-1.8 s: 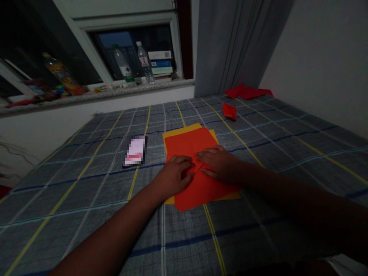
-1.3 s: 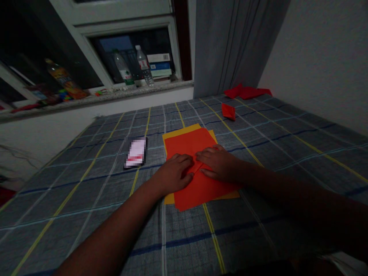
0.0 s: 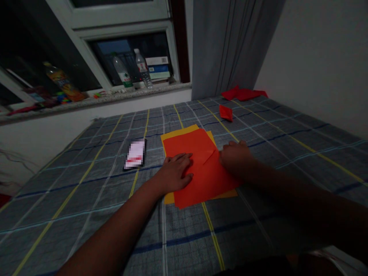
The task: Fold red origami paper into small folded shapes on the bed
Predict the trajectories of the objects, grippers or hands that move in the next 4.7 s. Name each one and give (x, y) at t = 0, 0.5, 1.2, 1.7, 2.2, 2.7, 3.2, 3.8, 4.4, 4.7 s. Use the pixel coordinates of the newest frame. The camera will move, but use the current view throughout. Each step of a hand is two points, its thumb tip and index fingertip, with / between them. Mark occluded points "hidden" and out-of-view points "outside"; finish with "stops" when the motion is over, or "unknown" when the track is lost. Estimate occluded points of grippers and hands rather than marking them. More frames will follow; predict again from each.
left hand: (191, 176)/(194, 164) (194, 175)/(193, 164) (192, 177)/(193, 164) (191, 178)/(193, 165) (190, 178)/(193, 166) (190, 178)/(192, 167) (184, 185)/(189, 166) (183, 179)/(190, 177) (185, 168)/(187, 165) (188, 165)/(189, 158)
right hand: (222, 156)/(224, 160) (208, 172)/(201, 167) (211, 155)/(204, 148) (231, 171)/(222, 162) (256, 183)/(243, 174) (264, 146)/(261, 146) (201, 161)/(192, 159) (202, 179)/(196, 168) (200, 180)/(196, 169) (201, 173)/(195, 167)

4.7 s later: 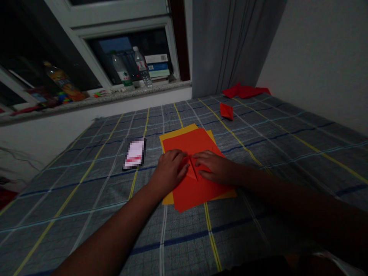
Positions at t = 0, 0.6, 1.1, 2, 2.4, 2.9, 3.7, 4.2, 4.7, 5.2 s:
left hand: (187, 165)/(188, 157) (193, 176)/(191, 161) (193, 175)/(189, 160) (191, 174)/(189, 157) (192, 174)/(190, 159) (190, 170)/(186, 153) (190, 170)/(185, 154) (191, 171)/(187, 151) (193, 174)/(191, 164) (195, 176)/(190, 161)
right hand: (200, 173)/(194, 167) (199, 174)/(190, 163) (199, 173)/(190, 162) (198, 175)/(189, 162) (198, 175)/(190, 162) (197, 177)/(189, 163) (197, 175)/(189, 162) (196, 179)/(190, 162) (197, 178)/(193, 162) (198, 175)/(193, 162)

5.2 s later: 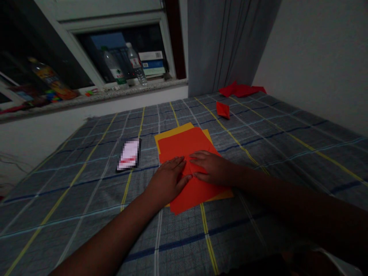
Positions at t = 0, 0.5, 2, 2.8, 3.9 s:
left hand: (191, 176)/(187, 161) (190, 176)/(187, 162) (178, 169)/(180, 159) (176, 168)/(178, 160) (158, 161)/(162, 161)

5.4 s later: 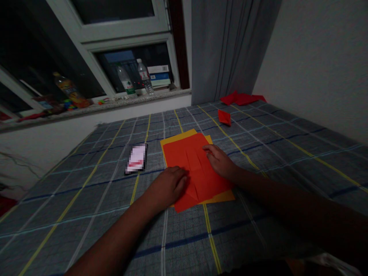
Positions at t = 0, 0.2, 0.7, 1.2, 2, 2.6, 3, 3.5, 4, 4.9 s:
left hand: (187, 179)/(190, 175) (188, 182)/(192, 176) (194, 194)/(196, 175) (193, 199)/(194, 178) (189, 197)/(192, 180) (186, 183)/(192, 181) (189, 182)/(192, 176) (184, 174)/(188, 170) (182, 166)/(184, 159) (195, 181)/(194, 171)
right hand: (208, 153)/(202, 149) (209, 154)/(201, 148) (201, 187)/(191, 174) (204, 189)/(196, 176) (205, 191)/(196, 175) (201, 183)/(198, 173) (203, 177)/(199, 175) (201, 169)/(197, 162) (197, 176)/(193, 168) (198, 178)/(193, 164)

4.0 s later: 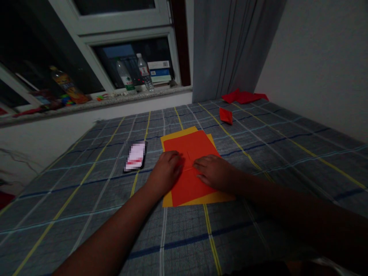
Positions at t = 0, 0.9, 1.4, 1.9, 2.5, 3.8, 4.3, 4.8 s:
red origami paper: (190, 168) (192, 169) (191, 169) (192, 169) (197, 170) (195, 165) (195, 167) (194, 170)
left hand: (181, 166)/(185, 158) (195, 181)/(194, 171) (195, 182)/(183, 175) (195, 178)/(191, 169) (195, 177)/(191, 173) (193, 177)/(193, 158) (182, 176)/(189, 170) (187, 181)/(189, 168)
right hand: (197, 176)/(193, 168) (198, 178)/(193, 163) (198, 179)/(192, 164) (197, 178)/(192, 164) (214, 161)/(221, 158) (199, 176)/(198, 175) (209, 172)/(197, 165) (204, 170)/(202, 169)

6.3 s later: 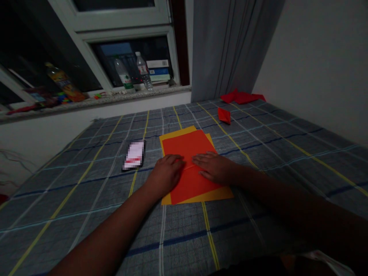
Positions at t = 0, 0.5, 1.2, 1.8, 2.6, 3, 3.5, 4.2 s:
left hand: (180, 170)/(187, 164) (185, 177)/(190, 167) (185, 169)/(188, 165) (183, 170)/(189, 166) (189, 177)/(194, 167) (189, 176)/(189, 164) (188, 176)/(189, 162) (188, 179)/(189, 169)
right hand: (200, 172)/(192, 162) (201, 175)/(192, 162) (201, 176)/(192, 164) (199, 176)/(191, 164) (200, 176)/(192, 164) (200, 177)/(192, 163) (200, 183)/(192, 166) (199, 183)/(192, 166)

